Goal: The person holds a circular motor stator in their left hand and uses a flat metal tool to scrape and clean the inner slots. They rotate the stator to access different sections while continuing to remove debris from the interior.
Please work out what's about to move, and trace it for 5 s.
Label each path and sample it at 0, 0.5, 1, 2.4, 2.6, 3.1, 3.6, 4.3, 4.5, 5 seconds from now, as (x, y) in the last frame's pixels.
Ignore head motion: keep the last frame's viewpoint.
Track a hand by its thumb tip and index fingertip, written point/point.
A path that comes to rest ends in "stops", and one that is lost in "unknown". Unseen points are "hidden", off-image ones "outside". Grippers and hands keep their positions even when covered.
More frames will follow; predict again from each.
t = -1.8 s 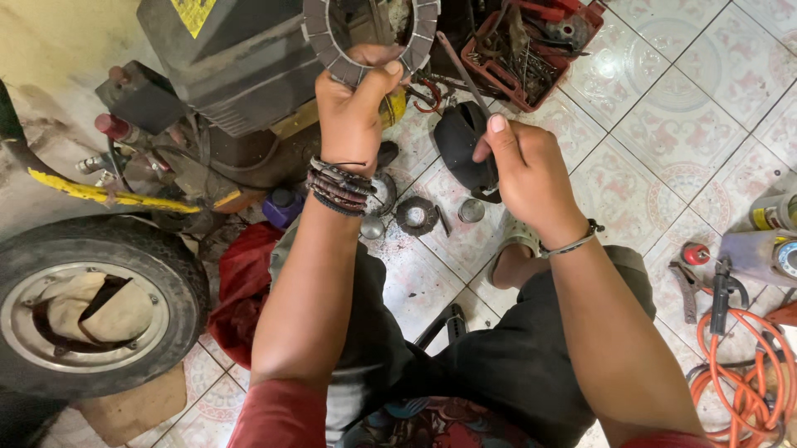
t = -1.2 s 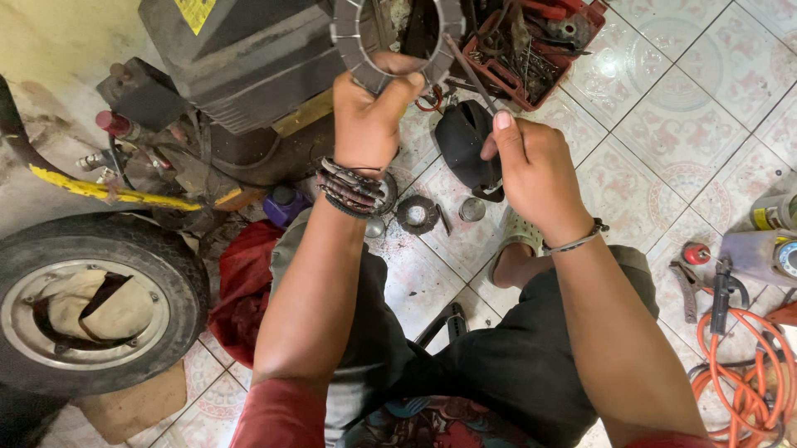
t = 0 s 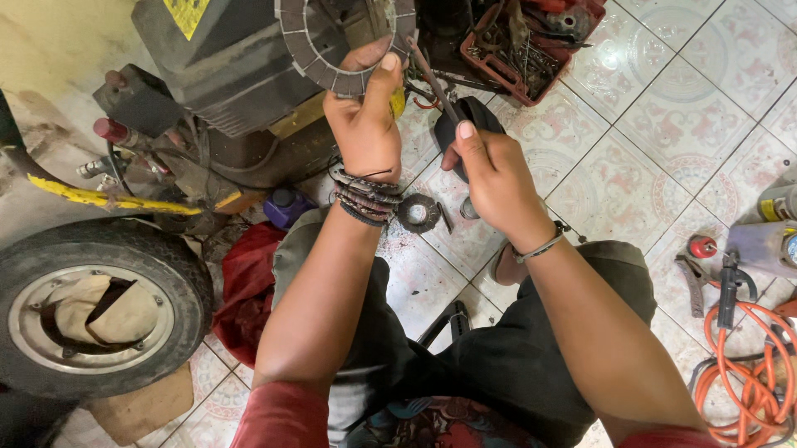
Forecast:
grey segmented ring disc (clutch plate / stator): (346, 27) (364, 37) (393, 53) (396, 26) (394, 28) (400, 33) (363, 24) (391, 35) (401, 40) (348, 21)
long flat metal blade: (451, 112) (453, 112) (455, 99) (479, 103) (477, 107) (480, 109) (494, 113) (489, 115) (487, 116) (494, 114)
left hand: (390, 60)/(392, 47) (408, 69)/(410, 58) (430, 83)/(435, 72) (416, 75)/(419, 71) (412, 78)/(420, 71) (417, 81)/(425, 79) (383, 71)/(387, 64) (400, 87)/(412, 85) (406, 94)/(420, 90) (381, 61)/(385, 50)
right hand: (466, 123)/(446, 170) (465, 122)/(447, 170) (468, 113)/(479, 160) (497, 118)/(477, 149) (495, 120)/(480, 158) (494, 119)/(482, 161) (509, 123)/(494, 162) stops

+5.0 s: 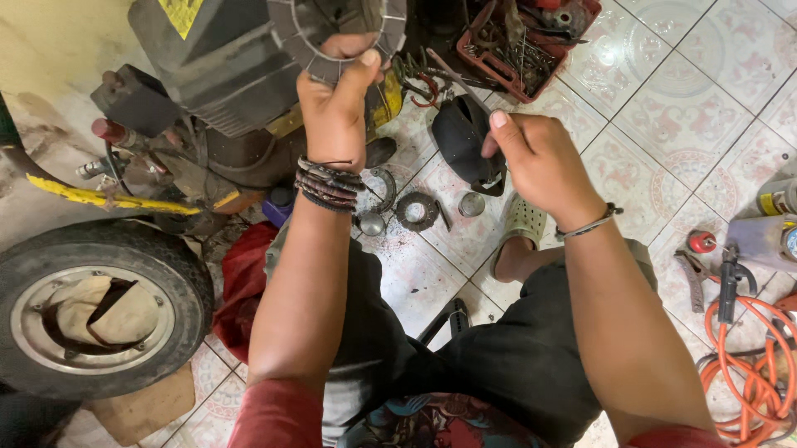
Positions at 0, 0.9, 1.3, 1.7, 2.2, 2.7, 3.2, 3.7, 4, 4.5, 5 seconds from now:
grey segmented ring disc (clutch plate / stator): (337, 17) (326, 19) (363, 34) (297, 12) (322, 12) (396, 22) (372, 18) (373, 17) (387, 22) (410, 30) (360, 15)
long flat metal blade: (486, 108) (432, 98) (435, 86) (435, 106) (442, 99) (459, 82) (453, 85) (464, 88) (473, 93) (468, 91) (481, 103)
left hand: (371, 57)/(376, 47) (375, 51)/(376, 43) (405, 65)/(405, 54) (338, 48)/(346, 38) (362, 51)/(365, 35) (399, 59)/(404, 56) (402, 59)/(406, 59) (398, 63)/(397, 62) (407, 69)/(413, 61) (428, 81)/(431, 78) (384, 61)/(390, 53)
right hand: (497, 113)/(484, 158) (445, 111)/(432, 157) (448, 102)/(457, 149) (449, 119)/(441, 166) (458, 111)/(441, 152) (484, 99)/(470, 125) (469, 102)/(460, 124) (477, 97)/(454, 129) (490, 105)/(466, 138) (486, 104)/(466, 136) (495, 109)/(483, 147)

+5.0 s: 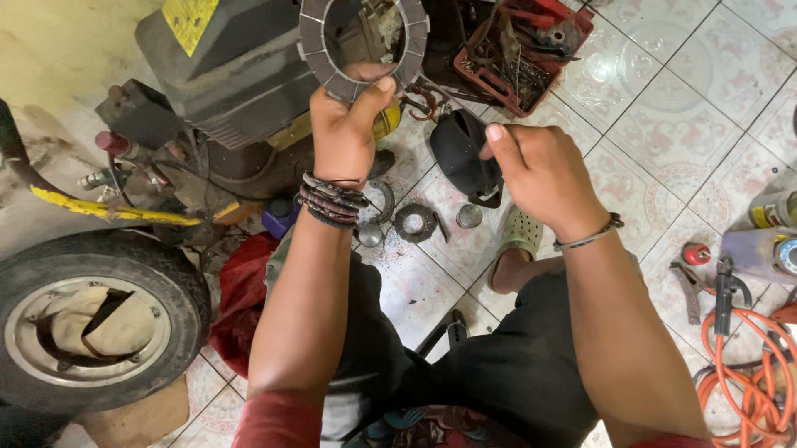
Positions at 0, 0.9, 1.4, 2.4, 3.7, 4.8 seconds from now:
grey segmented ring disc (clutch plate / stator): (364, 37) (392, 51) (403, 57) (403, 53) (364, 41) (336, 41)
long flat metal blade: (479, 121) (493, 124) (516, 113) (478, 109) (478, 112) (455, 123)
left hand: (386, 81)/(391, 73) (401, 98)/(410, 101) (411, 104)/(415, 102) (419, 97)/(425, 91) (392, 83)/(397, 76) (376, 75)/(379, 68)
right hand: (493, 127)/(481, 163) (508, 131)/(496, 161) (526, 121)/(502, 153) (490, 117)/(462, 154) (489, 123)/(468, 155) (468, 135)/(444, 169)

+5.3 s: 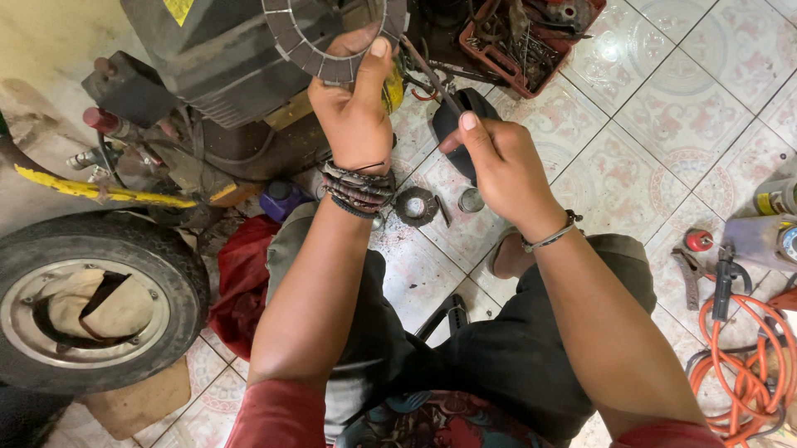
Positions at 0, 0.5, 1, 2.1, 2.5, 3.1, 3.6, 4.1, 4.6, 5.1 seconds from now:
grey segmented ring disc (clutch plate / stator): (335, 12) (357, 26) (340, 22) (328, 10) (331, 11) (333, 18) (343, 21) (367, 29) outside (393, 7)
long flat metal blade: (453, 106) (454, 102) (447, 105) (448, 107) (446, 108) (442, 105) (436, 96) (444, 84) (469, 90) (474, 87)
left hand: (380, 47)/(382, 36) (403, 57)/(407, 50) (389, 54)/(394, 45) (375, 43)/(377, 29) (377, 43)/(380, 31) (381, 46)/(384, 38) (388, 53)/(391, 46) (409, 59)/(414, 52) (357, 41)/(357, 38) (410, 61)/(418, 54)
right hand: (467, 118)/(442, 153) (468, 114)/(441, 152) (460, 115)/(436, 155) (461, 120)/(440, 156) (460, 121)/(440, 157) (454, 117)/(434, 155) (446, 111)/(464, 161) (452, 99)/(465, 150) (482, 103)/(452, 146) (489, 99)/(474, 117)

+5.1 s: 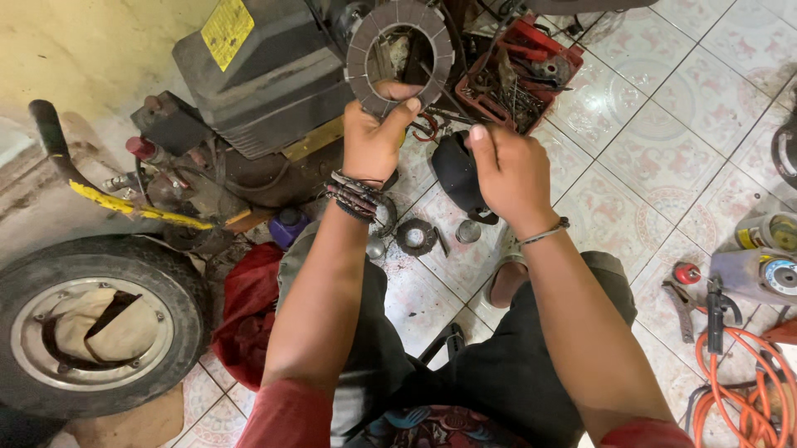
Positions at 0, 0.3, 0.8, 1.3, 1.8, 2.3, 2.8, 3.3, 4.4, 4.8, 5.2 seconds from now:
grey segmented ring disc (clutch plate / stator): (400, 59) (390, 58) (401, 66) (388, 65) (370, 58) (384, 64) (386, 62) (381, 58) (402, 66) (407, 73) (369, 59)
long flat metal blade: (466, 121) (466, 123) (469, 133) (464, 133) (468, 136) (463, 137) (467, 132) (487, 124) (475, 129) (480, 129) (486, 130)
left hand: (413, 100)/(420, 95) (406, 100)/(408, 89) (411, 103)/(416, 101) (404, 102)/(411, 98) (387, 97)/(393, 92) (400, 101)/(407, 97) (404, 99)/(412, 101) (398, 100)/(407, 94) (414, 109)/(418, 97) (424, 116)/(428, 105) (392, 98)/(396, 88)
right hand: (478, 129)/(467, 146) (479, 127)/(471, 160) (479, 138)/(464, 165) (474, 140)/(461, 167) (479, 144)/(462, 162) (475, 144)/(463, 162) (479, 141)/(465, 160) (496, 132)/(475, 150) (484, 139)/(466, 159) (492, 137)/(470, 159) (497, 137)/(477, 164)

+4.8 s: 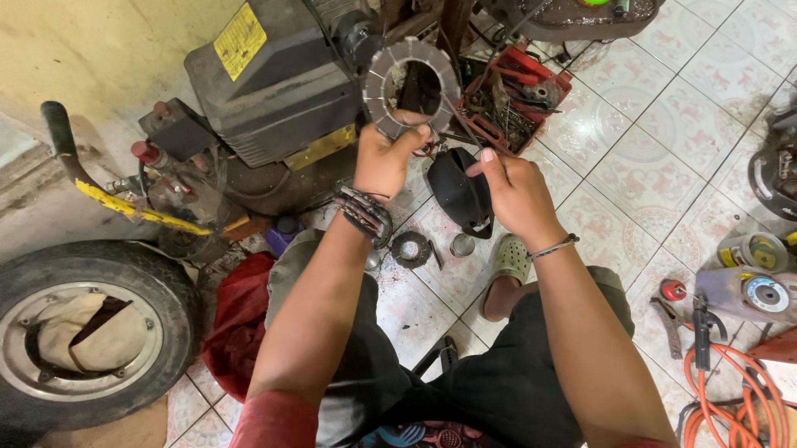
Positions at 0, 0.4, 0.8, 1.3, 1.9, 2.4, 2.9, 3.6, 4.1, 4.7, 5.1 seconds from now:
grey segmented ring disc (clutch plate / stator): (411, 90) (376, 75) (385, 77) (373, 75) (384, 84) (333, 69) (372, 71) (447, 103) (454, 111) (463, 127) (472, 127)
long flat metal blade: (478, 143) (484, 144) (475, 147) (451, 148) (445, 140) (438, 155) (473, 133) (513, 130) (518, 147) (533, 152) (545, 147)
left hand: (425, 130)/(429, 120) (396, 112)/(400, 103) (405, 114)/(407, 105) (399, 105)/(399, 96) (411, 111)/(410, 104) (366, 96)/(365, 89) (393, 105)/(399, 103) (453, 145)/(457, 134) (455, 147)/(456, 148) (454, 161)/(454, 163) (474, 170)/(483, 158)
right hand: (489, 150)/(467, 171) (494, 151)/(474, 177) (485, 152)/(466, 173) (466, 156)/(443, 178) (456, 145)/(438, 176) (446, 163)/(438, 202) (482, 142)/(455, 165) (480, 140)/(477, 135) (491, 140)/(491, 145) (507, 135)/(510, 145) (521, 132)/(520, 141)

